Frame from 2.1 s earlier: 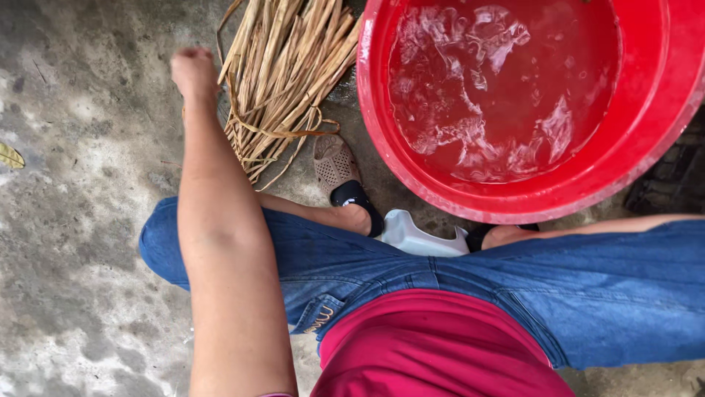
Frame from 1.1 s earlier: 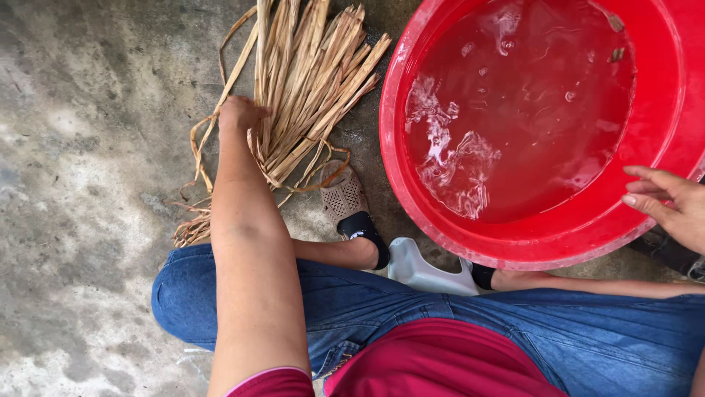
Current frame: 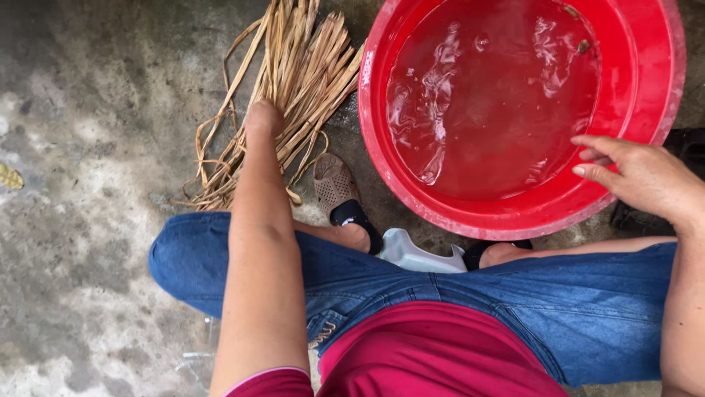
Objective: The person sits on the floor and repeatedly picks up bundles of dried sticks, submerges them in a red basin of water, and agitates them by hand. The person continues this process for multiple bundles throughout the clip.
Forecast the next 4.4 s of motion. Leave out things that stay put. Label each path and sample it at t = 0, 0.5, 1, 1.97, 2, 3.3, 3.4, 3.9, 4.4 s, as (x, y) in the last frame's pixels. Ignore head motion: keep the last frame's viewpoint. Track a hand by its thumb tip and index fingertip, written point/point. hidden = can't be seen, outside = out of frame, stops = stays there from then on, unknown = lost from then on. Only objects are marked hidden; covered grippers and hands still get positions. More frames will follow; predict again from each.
small bundle of dried stalks: (273, 77) (279, 71) outside (507, 64) (502, 72) (457, 81) (456, 82) (455, 88) (446, 79)
left hand: (284, 103)/(269, 103) (291, 96)/(283, 99) (303, 30)/(290, 16) (291, 32)/outside (303, 34)/outside (439, 136)/(423, 128) (436, 139)/(420, 134) (459, 125)/(455, 133) (449, 130)/(448, 130)
right hand: (579, 171)/(577, 137) (575, 166)/(570, 133) (518, 119)/(526, 66) (491, 105)/(509, 93) (486, 114)/(502, 103) (438, 134)/(431, 125) (446, 137)/(443, 130) (455, 119)/(436, 124) (444, 109)/(429, 125)

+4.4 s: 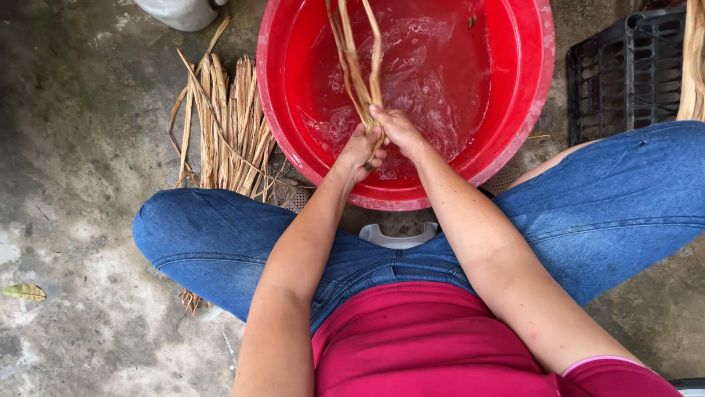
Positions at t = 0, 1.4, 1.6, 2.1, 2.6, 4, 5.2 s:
small bundle of dried stalks: (361, 77) (357, 133) (298, 112) (378, 87) (311, 109) (334, 117) (380, 87)
left hand: (382, 120)/(383, 121) (295, 156)/(303, 150) (231, 131)/(237, 123) (359, 164)/(356, 160) (192, 128)/(204, 127) (272, 133)/(278, 136) (355, 87)/(357, 82)
right hand: (372, 104)/(366, 123) (463, 87)/(452, 95) (480, 76)/(478, 81) (363, 98)/(357, 98) (477, 76)/(466, 85) (386, 91)/(402, 64) (373, 80)/(362, 92)

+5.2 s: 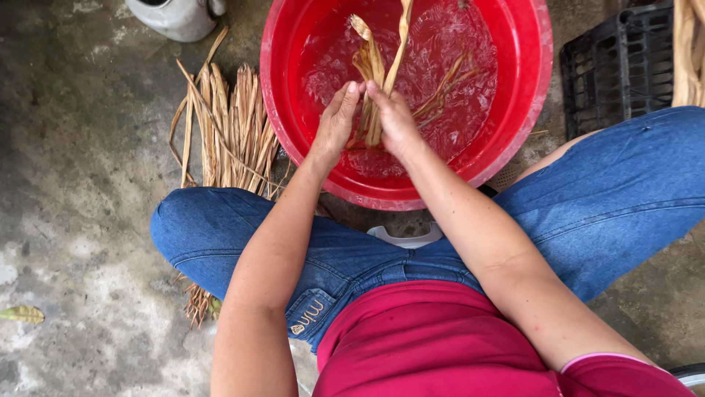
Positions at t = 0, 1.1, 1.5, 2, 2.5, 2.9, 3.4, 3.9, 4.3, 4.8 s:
small bundle of dried stalks: (378, 88) (361, 113) (379, 121) (359, 113) (353, 119) (373, 108) (333, 120) (361, 101) (372, 81) (366, 94)
left hand: (354, 89)/(355, 84) (367, 126)/(370, 122) (378, 136)/(378, 125) (366, 123)/(367, 111) (351, 132)/(352, 113) (362, 136)/(371, 114) (329, 129)/(333, 120) (360, 130)/(354, 96) (370, 121)/(354, 92) (371, 115)/(373, 109)
right hand: (370, 82)/(360, 94) (426, 59)/(398, 77) (442, 66)/(427, 84) (363, 90)/(360, 106) (464, 56)/(446, 68) (372, 84)/(371, 101) (469, 55)/(441, 71) (375, 75)/(373, 58) (374, 74)/(364, 68) (373, 75)/(373, 75)

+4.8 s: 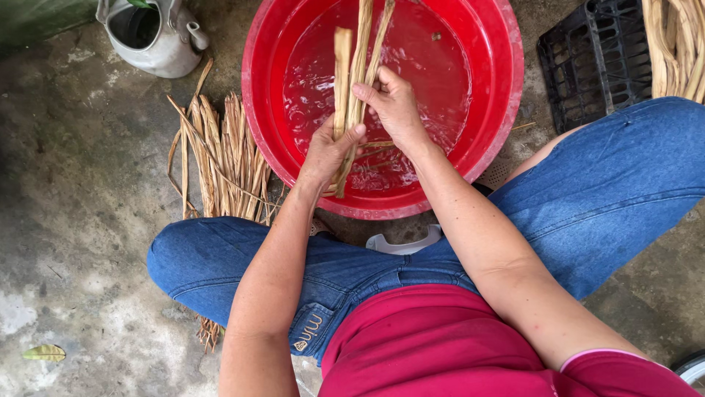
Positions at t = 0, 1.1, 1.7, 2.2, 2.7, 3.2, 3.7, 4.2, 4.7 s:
small bundle of dried stalks: (352, 105) (333, 115) (328, 117) (336, 122) (346, 121) (345, 114) (332, 116) (333, 124) (326, 121)
left hand: (360, 125)/(361, 119) (342, 124)/(345, 128) (338, 126)/(343, 136) (346, 131)/(352, 136) (354, 133)/(360, 134) (351, 131)/(356, 139) (335, 120)/(344, 133) (334, 122)/(346, 127) (339, 124)/(341, 120)
right hand: (357, 86)/(358, 86) (350, 98)/(349, 108) (409, 64)/(394, 79) (414, 57)/(408, 55) (382, 74)/(384, 85) (341, 106)/(342, 109) (393, 62)/(385, 69) (356, 93)/(351, 92) (342, 102)/(343, 94)

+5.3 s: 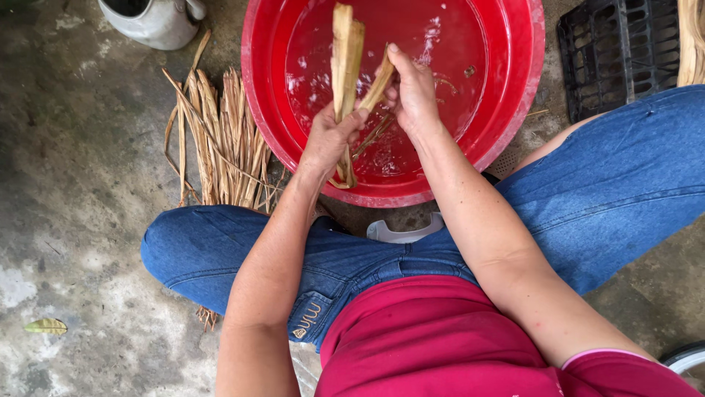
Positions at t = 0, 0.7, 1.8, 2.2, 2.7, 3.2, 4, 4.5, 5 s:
small bundle of dried stalks: (348, 101) (317, 93) (353, 99) (378, 105) (341, 101) (395, 51) (368, 43) (406, 99) (337, 57)
left hand: (364, 111)/(363, 107) (328, 97)/(336, 103) (351, 108)/(366, 117) (375, 120)/(377, 128) (344, 111)/(333, 95) (352, 123)/(344, 106) (365, 97)/(378, 121) (376, 145)/(377, 163) (305, 115)/(316, 126)
right hand: (390, 50)/(383, 66) (368, 70)/(360, 103) (354, 76)/(343, 66) (407, 38)/(394, 51) (359, 97)/(344, 89) (406, 122)/(406, 118) (364, 99)/(358, 113) (422, 52)/(410, 57) (413, 44)/(402, 72)

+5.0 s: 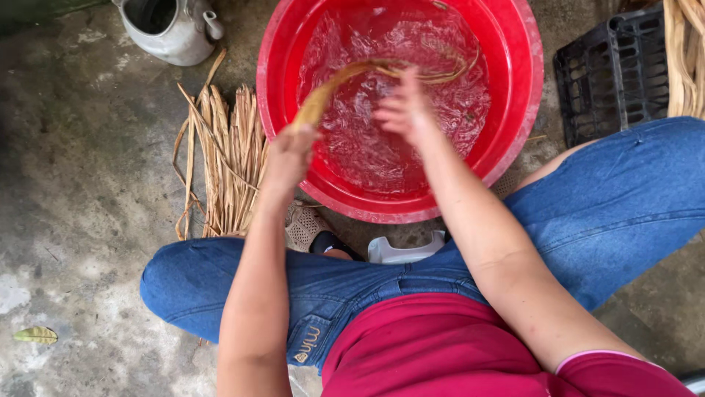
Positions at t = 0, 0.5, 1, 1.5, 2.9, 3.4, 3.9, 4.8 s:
small bundle of dried stalks: (342, 77) (404, 131) (339, 71) (371, 88) outside outside hidden hidden
left hand: (308, 131)/(318, 142) (359, 172)/(362, 188) (307, 135)/(316, 140) (366, 150)/(364, 151) (289, 109)/(294, 105) (266, 103)/(273, 97) (163, 145)/(164, 138) (248, 182)/(225, 188)
right hand: (416, 68)/(403, 94) (410, 92)/(406, 90) (412, 81)/(402, 101) (390, 137)/(390, 137) outside (699, 119)/outside unknown

